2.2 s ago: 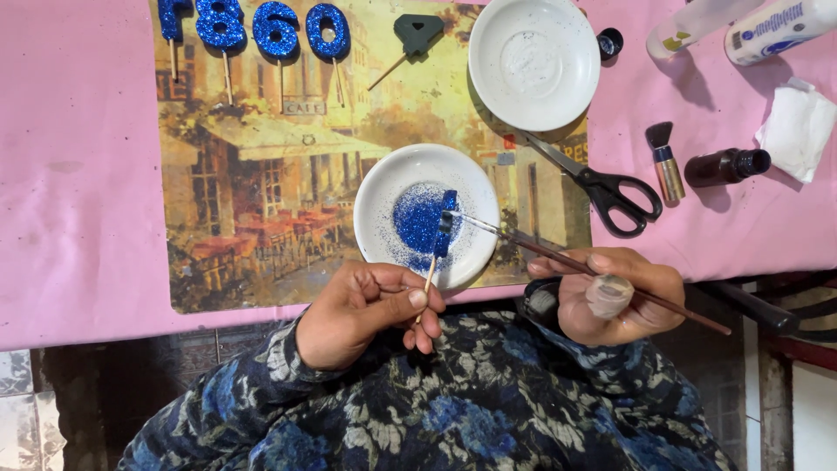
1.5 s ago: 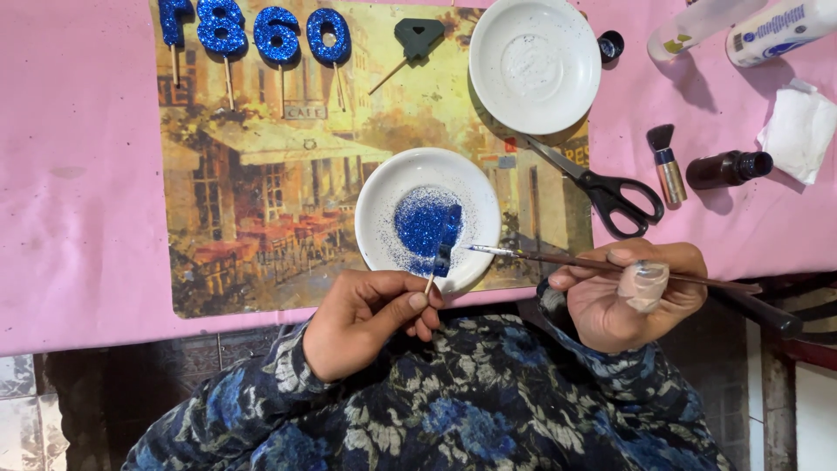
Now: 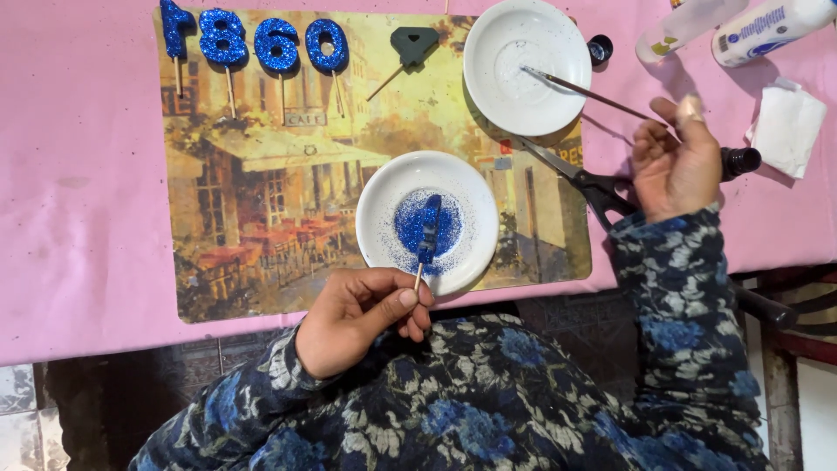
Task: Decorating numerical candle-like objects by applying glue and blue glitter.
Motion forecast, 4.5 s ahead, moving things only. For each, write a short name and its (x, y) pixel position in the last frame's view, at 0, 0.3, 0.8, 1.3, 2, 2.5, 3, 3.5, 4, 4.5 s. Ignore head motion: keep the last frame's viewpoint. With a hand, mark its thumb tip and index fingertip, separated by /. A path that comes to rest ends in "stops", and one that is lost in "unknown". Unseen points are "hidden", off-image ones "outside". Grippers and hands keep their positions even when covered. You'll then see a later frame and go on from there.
blue glitter number 3 candle: (429, 230) (431, 226) (433, 227) (442, 236) (445, 226) (447, 227) (447, 227) (444, 231) stops
dark brown glitter bottle: (732, 164) (732, 164) (715, 159) (551, 243) (471, 250) (428, 250) (418, 248) (422, 247) (418, 245) (410, 250)
left hand: (415, 295)/(432, 301) (415, 297)/(432, 303) (409, 279)/(423, 278) (410, 276)/(424, 265) (419, 280)/(433, 276) (419, 281)/(434, 277) (421, 285)/(437, 280) (422, 285)/(438, 282) (429, 289)/(444, 289) (428, 289)/(443, 289)
right hand: (679, 107)/(661, 105) (809, 178)/(787, 203) (699, 150)/(734, 137) (554, 278)/(603, 216) (500, 301)/(519, 233) (504, 307)/(543, 216) (510, 303)/(549, 211) (516, 306)/(541, 220) (504, 304)/(541, 220) (507, 310)/(536, 229)

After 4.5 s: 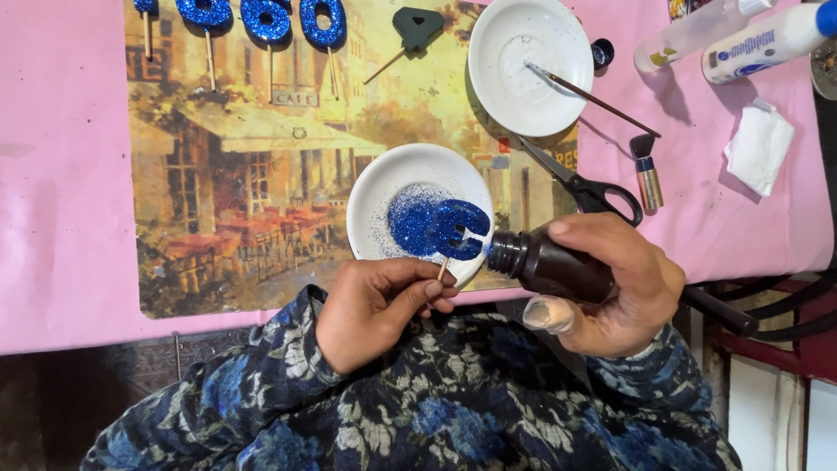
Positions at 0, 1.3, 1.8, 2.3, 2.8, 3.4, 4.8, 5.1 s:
blue glitter number 3 candle: (459, 230) (464, 232) (466, 230) (467, 233) (464, 234) (465, 242) (449, 239) (444, 238)
dark brown glitter bottle: (552, 264) (553, 263) (555, 255) (555, 247) (564, 242) (549, 238) (552, 231) (525, 225)
left hand: (441, 284)/(453, 284) (444, 289)/(457, 286) (445, 297)/(461, 295) (447, 301)/(465, 301) (450, 308)/(462, 319) (448, 315)/(464, 326) (442, 308)/(458, 319) (437, 304)/(455, 319)
right hand: (542, 312)/(573, 230) (542, 311)/(572, 231) (541, 301)/(580, 217) (539, 296)/(577, 211) (555, 285)/(585, 209) (548, 276)/(564, 209) (554, 268)/(569, 203) (530, 258)/(531, 203)

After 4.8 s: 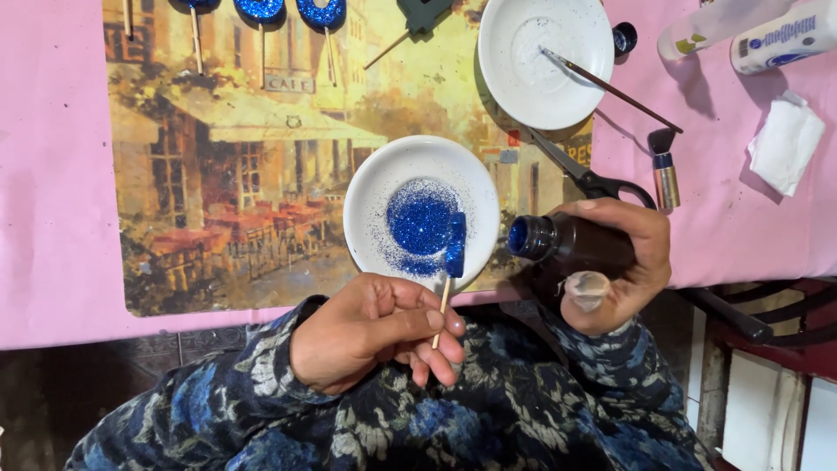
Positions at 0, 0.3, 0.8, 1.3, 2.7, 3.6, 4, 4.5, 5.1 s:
blue glitter number 3 candle: (455, 245) (449, 242) (453, 245) (446, 231) (449, 226) (443, 235) (448, 238) (458, 239) (460, 239)
dark brown glitter bottle: (572, 243) (543, 237) (525, 241) (546, 247) (528, 246) (512, 246) (521, 248) (535, 255) (549, 270)
left hand: (444, 321)/(462, 333) (439, 316)/(458, 332) (443, 319)/(459, 335) (437, 305)/(453, 315) (436, 300)/(448, 318) (426, 296)/(443, 313) (424, 302)/(446, 319) stops
right hand: (572, 288)/(593, 211) (547, 278)/(551, 211) (528, 274)/(530, 210) (556, 294)/(565, 215) (530, 285)/(555, 212) (517, 283)/(517, 224) (529, 282)/(530, 219) (542, 301)/(550, 224) (552, 335)/(573, 240)

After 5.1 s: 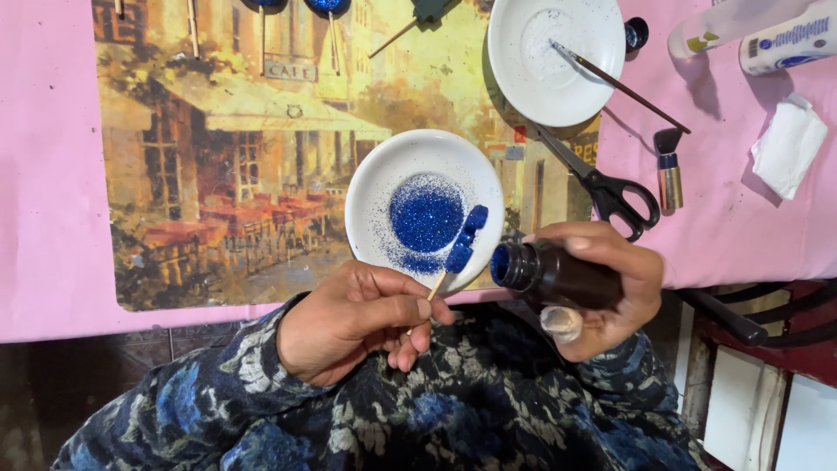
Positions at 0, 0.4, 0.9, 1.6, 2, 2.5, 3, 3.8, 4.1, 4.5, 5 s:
blue glitter number 3 candle: (466, 239) (459, 240) (460, 240) (458, 235) (439, 219) (446, 224) (475, 227) (461, 208) (467, 214) (480, 219) (476, 216)
dark brown glitter bottle: (557, 275) (554, 288) (555, 277) (573, 282) (546, 273) (586, 285) (779, 191) (814, 224) stops
black-handled scissors: (598, 184) (598, 184) (598, 184) (598, 184) (598, 184) (598, 184) (598, 184) (594, 190) (595, 215) (525, 287) (505, 297)
left hand: (432, 309)/(450, 319) (428, 304)/(445, 308) (428, 307)/(446, 307) (435, 305)/(450, 302) (413, 282)/(415, 271) (420, 290)/(426, 281) (438, 304)/(453, 291) (418, 279)/(428, 275) (424, 282)/(435, 280) (443, 286)/(446, 286) (445, 286)/(447, 286)
right hand: (555, 338)/(582, 245) (554, 347)/(570, 255) (552, 318)/(571, 247) (561, 329)/(586, 250) (520, 309)/(550, 248) (525, 285)/(567, 222) (729, 167)/(802, 161) (601, 222)/(621, 197) (606, 255)/(627, 228) (574, 337)/(568, 324) (549, 345)/(539, 327)

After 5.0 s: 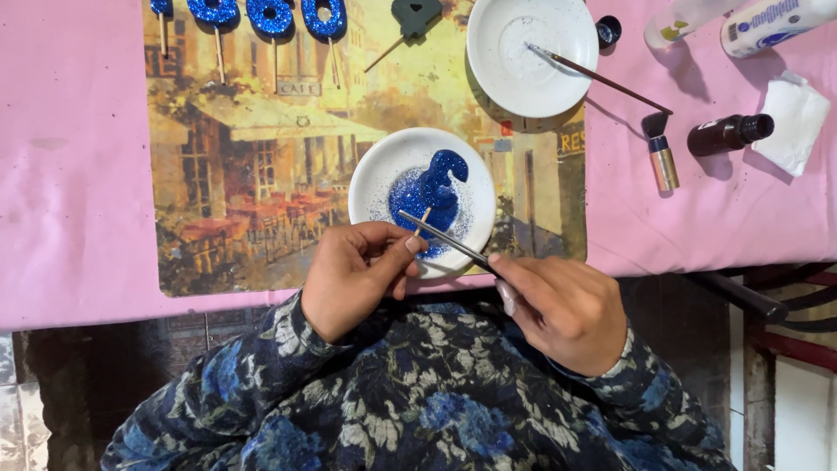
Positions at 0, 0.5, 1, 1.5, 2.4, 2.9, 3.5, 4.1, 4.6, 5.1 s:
blue glitter number 3 candle: (441, 179) (433, 192) (429, 186) (432, 186) (449, 206) (416, 204) (412, 205) (422, 208) (431, 204) (427, 201)
black-handled scissors: (487, 263) (477, 265) (475, 270) (507, 266) (563, 258) (569, 253) (570, 255) (567, 252) stops
left hand: (417, 241)/(425, 246) (417, 255)/(420, 262) (418, 252)/(417, 259) (416, 255)/(415, 258) (411, 251)/(399, 264) (358, 253)/(363, 262) (351, 245)/(355, 232) (374, 255)/(379, 254) (381, 246)/(392, 257) (375, 239)/(389, 252)
right hand: (508, 280)/(497, 263) (499, 281)/(489, 264) (496, 287)/(485, 268) (519, 292)/(518, 270) (563, 276)/(580, 252) (570, 270)/(595, 251) (570, 271)/(596, 252) (569, 270)/(593, 250) stops

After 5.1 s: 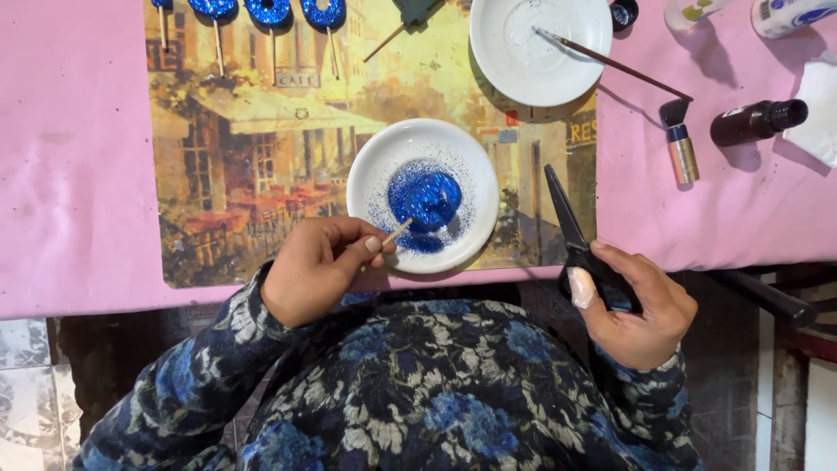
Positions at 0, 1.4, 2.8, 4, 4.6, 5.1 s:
blue glitter number 3 candle: (433, 201) (432, 193) (429, 187) (330, 94) (160, 52) (163, 57)
black-handled scissors: (578, 251) (558, 249) (561, 252) (573, 244) (572, 232) (568, 230)
left hand: (380, 239)/(394, 252) (399, 269)/(412, 271) (394, 256)/(399, 254) (312, 178)/(312, 171) (163, 127)/(170, 139) (165, 128)/(166, 138)
right hand: (574, 271)/(601, 249) (563, 273)/(576, 245) (564, 275)/(581, 246) (572, 268)/(597, 238) (571, 255)/(598, 225) (568, 250)/(592, 221)

